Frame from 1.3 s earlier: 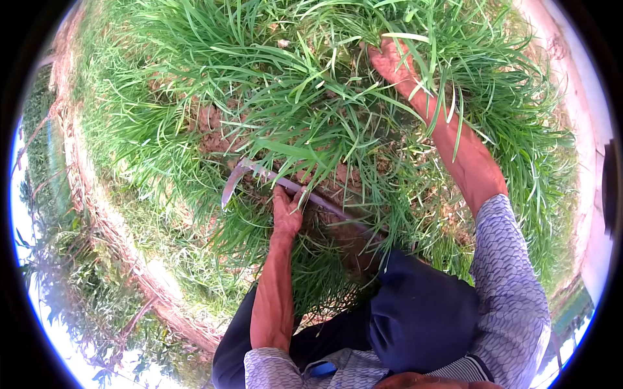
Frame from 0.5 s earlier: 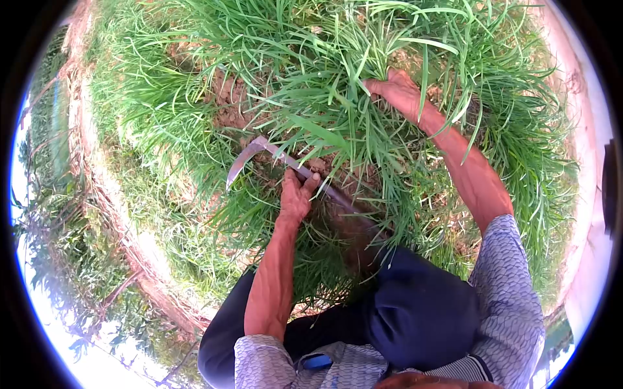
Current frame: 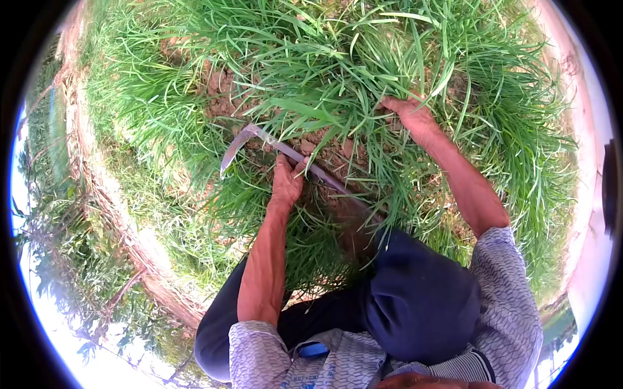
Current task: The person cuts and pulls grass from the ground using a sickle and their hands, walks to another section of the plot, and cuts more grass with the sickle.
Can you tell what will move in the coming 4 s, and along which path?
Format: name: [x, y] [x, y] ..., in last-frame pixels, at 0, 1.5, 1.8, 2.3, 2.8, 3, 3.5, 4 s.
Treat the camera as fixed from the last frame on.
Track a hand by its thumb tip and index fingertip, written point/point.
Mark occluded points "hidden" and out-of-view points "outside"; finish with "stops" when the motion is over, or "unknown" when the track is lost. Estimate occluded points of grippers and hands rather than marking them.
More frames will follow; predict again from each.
long-handled sickle: [304, 161] [308, 167] [307, 165] [286, 150] [316, 170] [307, 164] stops
right hand: [382, 98]/[381, 110] [361, 114]/[362, 102] [396, 77]/[395, 79] [286, 248]/[277, 234] [418, 141]/[426, 138] [412, 117]/[416, 114] [347, 68]/[349, 69] [359, 79]/[352, 72]

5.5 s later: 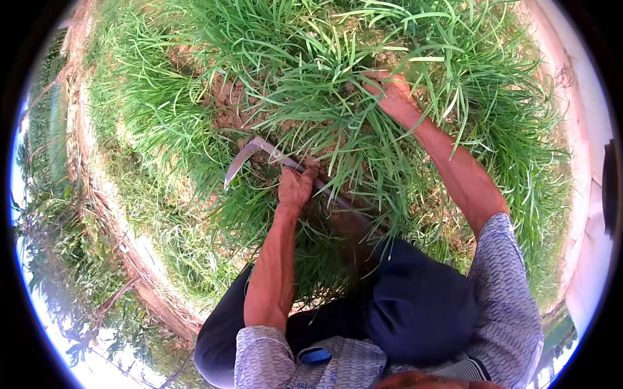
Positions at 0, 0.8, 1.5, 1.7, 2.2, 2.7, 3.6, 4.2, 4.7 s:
long-handled sickle: [308, 174] [307, 174] [307, 177] [307, 178] [310, 177] [310, 179] [313, 181] [314, 183] [317, 185]
left hand: [315, 170]/[299, 170] [316, 168]/[310, 163] [311, 168]/[306, 164] [311, 166]/[311, 164] [309, 166]/[305, 162] [317, 166]/[301, 164] [296, 160]/[305, 156] [299, 166]/[305, 162] [305, 169]/[307, 166]
right hand: [364, 83]/[360, 85] [333, 88]/[332, 81] [328, 87]/[333, 85] [339, 76]/[346, 80] [299, 139]/[304, 146] [358, 89]/[358, 86] [403, 114]/[415, 120] [396, 140]/[402, 135] [482, 120]/[480, 116]

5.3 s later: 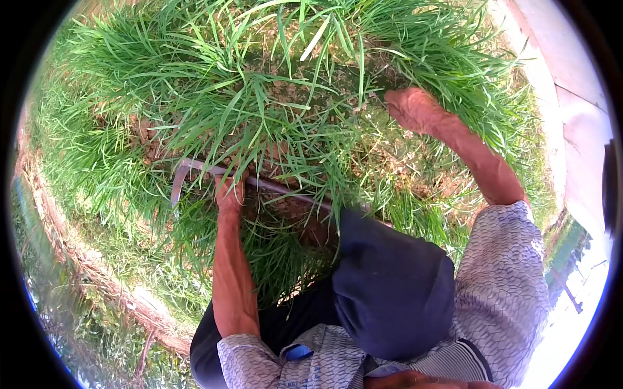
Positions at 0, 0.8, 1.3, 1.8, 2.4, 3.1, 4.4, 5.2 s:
right hand: [394, 106]/[396, 105] [424, 107]/[413, 94] [453, 76]/[439, 69] [442, 79]/[431, 69] [377, 146]/[386, 132] [354, 134]/[353, 120] [342, 104]/[343, 95] [335, 83]/[339, 77]

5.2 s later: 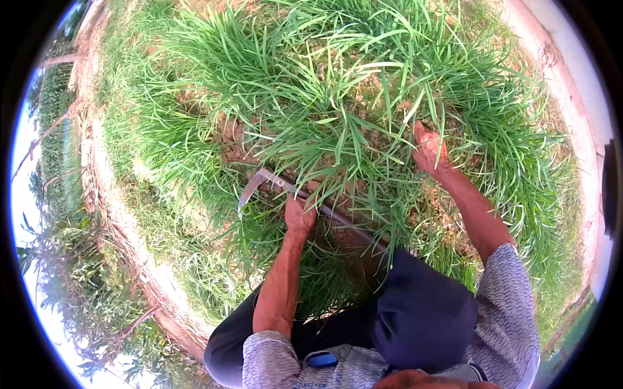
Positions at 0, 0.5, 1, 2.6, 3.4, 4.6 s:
long-handled sickle: [315, 202] [267, 157] [233, 106] [200, 138] stops
left hand: [313, 192]/[306, 188] [284, 154]/[288, 147] [194, 106]/[202, 106] [188, 119]/[185, 118] [268, 70]/[266, 57] [245, 93]/[244, 81]
right hand: [410, 137]/[414, 132] [214, 230]/[193, 205] [300, 199]/[313, 177] [364, 10]/[365, 11] [357, 57]/[352, 45] [347, 33]/[349, 35]

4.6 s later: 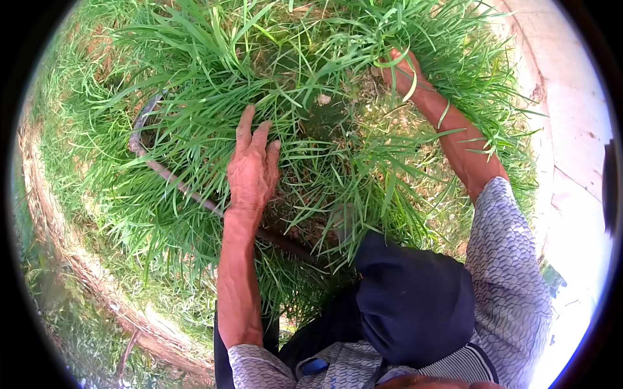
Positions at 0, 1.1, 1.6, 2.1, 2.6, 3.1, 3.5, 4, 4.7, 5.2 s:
long-handled sickle: [202, 201] [202, 201] [206, 198] [208, 190] [206, 192] [208, 189] stops
left hand: [275, 144]/[269, 123] [267, 209]/[270, 193] [238, 214]/[226, 213] [257, 212]/[252, 207] [255, 210]/[252, 206] stops
right hand: [378, 57]/[378, 59] [397, 82]/[378, 75] [339, 97]/[344, 83] [330, 80]/[335, 75] [315, 79]/[321, 79] [307, 94]/[308, 87] [318, 57]/[324, 61] [306, 57]/[312, 58] [272, 47]/[282, 44] [259, 43]/[260, 39]

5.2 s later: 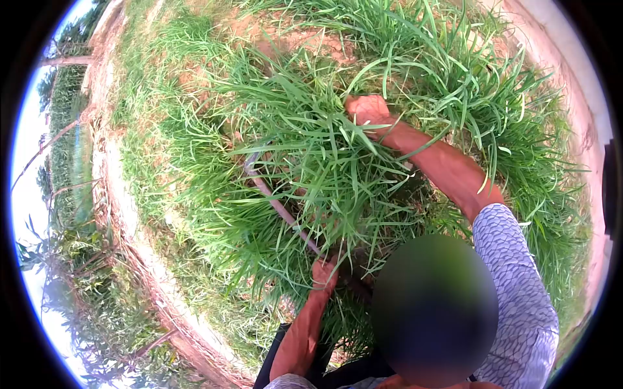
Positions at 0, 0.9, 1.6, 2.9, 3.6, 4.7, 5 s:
right hand: [352, 112]/[353, 108] [350, 121]/[353, 121] [427, 100]/[422, 97] [411, 185]/[413, 175] [412, 106]/[410, 102] [405, 108]/[405, 104] [420, 79]/[417, 75]

